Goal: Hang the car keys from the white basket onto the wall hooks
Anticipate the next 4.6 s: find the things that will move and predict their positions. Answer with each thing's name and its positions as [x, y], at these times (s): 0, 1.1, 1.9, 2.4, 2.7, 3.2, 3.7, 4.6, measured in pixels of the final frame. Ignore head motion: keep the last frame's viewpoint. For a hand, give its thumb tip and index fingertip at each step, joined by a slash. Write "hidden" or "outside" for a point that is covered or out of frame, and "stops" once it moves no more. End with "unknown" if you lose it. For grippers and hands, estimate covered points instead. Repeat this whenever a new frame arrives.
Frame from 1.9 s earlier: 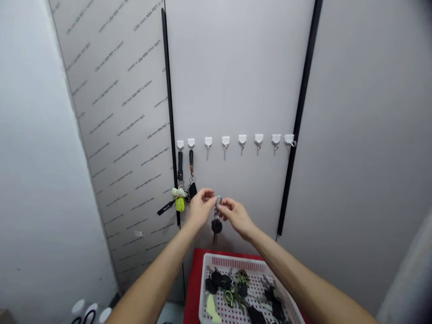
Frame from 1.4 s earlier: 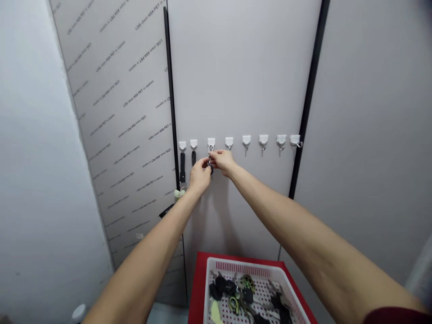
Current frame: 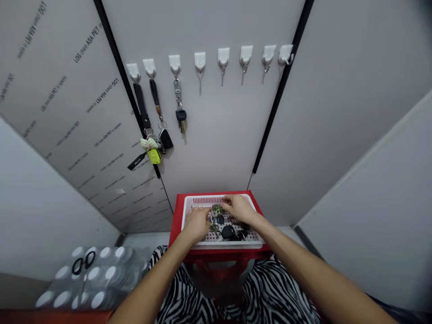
key bunch with brass wheel charm: [217, 214] [217, 191] [203, 195] [202, 115] [202, 103] [202, 108] stops
black car key with oval fob: [229, 232] [229, 232] [229, 232] [229, 232] [229, 232] [229, 232] [221, 207] [219, 197]
left hand: [207, 221]/[213, 211] [201, 195]/[201, 194] [195, 173]/[194, 172] [190, 111]/[193, 104] [194, 98]/[196, 89] [219, 216]/[223, 209] [218, 215]/[219, 210] [220, 205]/[220, 205]
right hand: [221, 208]/[223, 210] [221, 184]/[225, 184] [199, 181]/[199, 184] [202, 83]/[204, 85] [200, 67]/[201, 68] [226, 213]/[221, 209] [228, 210]/[226, 211] [223, 189]/[223, 193]

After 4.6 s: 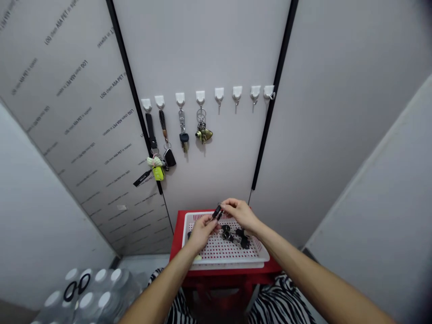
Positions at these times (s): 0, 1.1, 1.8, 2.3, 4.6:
black car key with oval fob: [217, 212] [220, 117] stops
bunch of small black keys: [228, 233] [228, 233] [225, 230] [219, 224] [236, 120]
left hand: [219, 221]/[219, 220] [216, 135]/[215, 124] [221, 241]/[224, 233] [215, 225]/[214, 227] [228, 232]/[230, 226]
right hand: [221, 205]/[222, 208] [223, 104]/[220, 109] [228, 238]/[228, 232] [228, 231]/[221, 224] unknown

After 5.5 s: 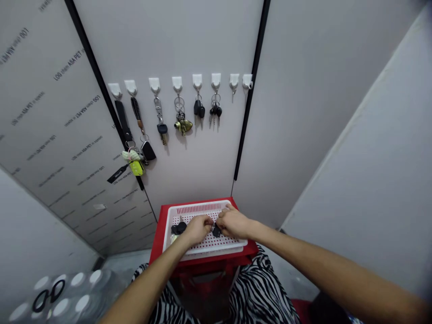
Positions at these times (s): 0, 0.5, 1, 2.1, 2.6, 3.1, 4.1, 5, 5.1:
bunch of black-headed keys: [217, 229] [217, 202] [227, 137] [231, 105] stops
bunch of black car keys: [180, 228] [180, 228] [180, 228] [180, 228] [178, 229] [191, 209] [207, 176] [247, 102] [247, 103]
left hand: [209, 227]/[214, 225] [217, 211]/[218, 200] [219, 130]/[222, 127] [189, 187]/[193, 180] [178, 231]/[182, 226] [187, 217]/[192, 206] [203, 177]/[202, 173] [232, 138]/[233, 130] [228, 140]/[229, 132]
right hand: [223, 230]/[223, 231] [217, 195]/[218, 199] [233, 125]/[233, 128] [234, 131]/[228, 128] [185, 238]/[183, 228] [198, 205]/[193, 207] [216, 172]/[216, 176] [252, 95]/[251, 95] [252, 101]/[251, 100]

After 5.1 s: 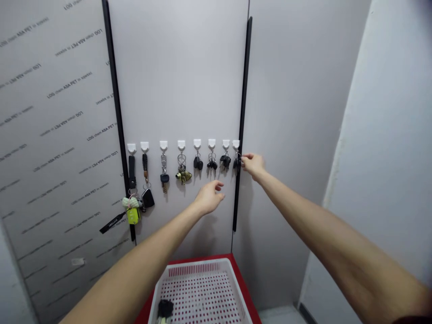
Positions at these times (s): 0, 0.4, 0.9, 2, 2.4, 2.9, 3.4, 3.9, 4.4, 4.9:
keychain with neon yellow tag and black strap: [132, 203] [132, 203] [132, 203] [118, 180] [158, 192] [196, 273] stops
black fob with brown leather strap: [147, 191] [147, 191] [147, 191] [129, 162] [147, 213] [203, 271] stops
black key with silver clip: [164, 176] [164, 176] [164, 176] [154, 144] [184, 221] [220, 268] hidden hidden hidden hidden
key bunch with brass wheel charm: [183, 174] [183, 174] [183, 174] [183, 174] [183, 174] [183, 174] [187, 170] [182, 166] [180, 157] [176, 148]
black car key with oval fob: [198, 163] [198, 163] [198, 163] [198, 163] [198, 163] [198, 163] [201, 159] [197, 158] [199, 188] [187, 166]
left hand: [222, 196]/[223, 187] [195, 187]/[175, 163] [178, 193]/[162, 170] [130, 141]/[130, 143] [160, 183]/[160, 185] [197, 245]/[198, 239] [184, 170]/[182, 170] [176, 158]/[174, 159] [179, 151]/[178, 152] [176, 136]/[176, 137]
right hand: [241, 161]/[240, 160] [213, 188]/[227, 161] [185, 193]/[189, 168] [159, 137]/[153, 137] [178, 214]/[173, 218] [207, 195]/[202, 198] [202, 154]/[200, 157] [193, 155]/[195, 156] [197, 184]/[197, 187] [185, 164]/[180, 150]

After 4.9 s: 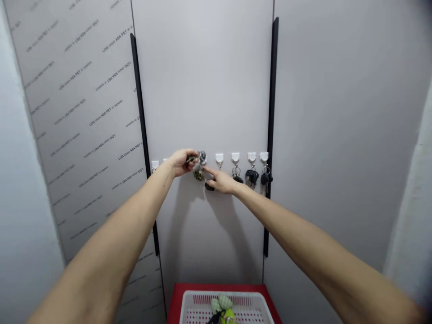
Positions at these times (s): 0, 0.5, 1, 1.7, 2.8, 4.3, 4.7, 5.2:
key bunch with brass wheel charm: [198, 167] [217, 292] hidden hidden hidden outside stops
black car key with oval fob: [210, 184] [238, 282] [247, 319] [247, 319] hidden hidden hidden hidden
bunch of small black keys: [237, 177] [237, 177] [237, 181] [244, 162] hidden hidden hidden hidden
bunch of black-headed keys: [252, 176] [252, 176] [252, 176] [251, 154] hidden hidden hidden hidden
bunch of black car keys: [266, 177] [266, 177] [266, 177] [266, 177] [274, 168] hidden hidden hidden
left hand: [198, 155]/[198, 157] [214, 293]/[218, 299] [236, 189]/[229, 183] [243, 146]/[244, 150] [209, 316]/[209, 313] [210, 239]/[217, 276] [207, 244]/[212, 275] outside/[212, 320]
right hand: [208, 182]/[201, 167] [236, 273]/[231, 277] [254, 177]/[257, 166] [250, 144]/[248, 147] [270, 168]/[273, 167] [246, 244]/[249, 278] [233, 247]/[232, 277] [229, 323]/[226, 315]

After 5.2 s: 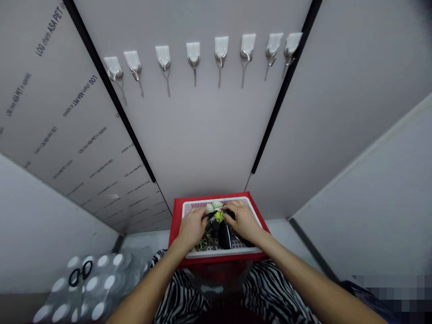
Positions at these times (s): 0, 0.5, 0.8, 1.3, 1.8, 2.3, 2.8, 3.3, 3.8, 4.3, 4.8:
keychain with neon yellow tag and black strap: [218, 214] [218, 214] [213, 212] [220, 196] [218, 188] [193, 197] [194, 195] [153, 186] [128, 163] [140, 150] [139, 149]
left hand: [207, 220]/[210, 216] [195, 206]/[196, 206] [200, 203]/[202, 200] [216, 212]/[211, 196] [210, 201]/[213, 203] [195, 188]/[193, 189] [191, 196]/[190, 183] [136, 135]/[152, 139] [99, 104]/[115, 110] [120, 105]/[126, 111] [195, 204]/[199, 197]
right hand: [224, 216]/[221, 212] [234, 214]/[230, 213] [217, 214]/[218, 212] [225, 188]/[218, 190] [229, 178]/[222, 180] [206, 207]/[201, 206] [200, 177]/[199, 180] [135, 139]/[129, 126] [94, 88]/[99, 82] [113, 87]/[112, 86] [218, 199]/[215, 200]

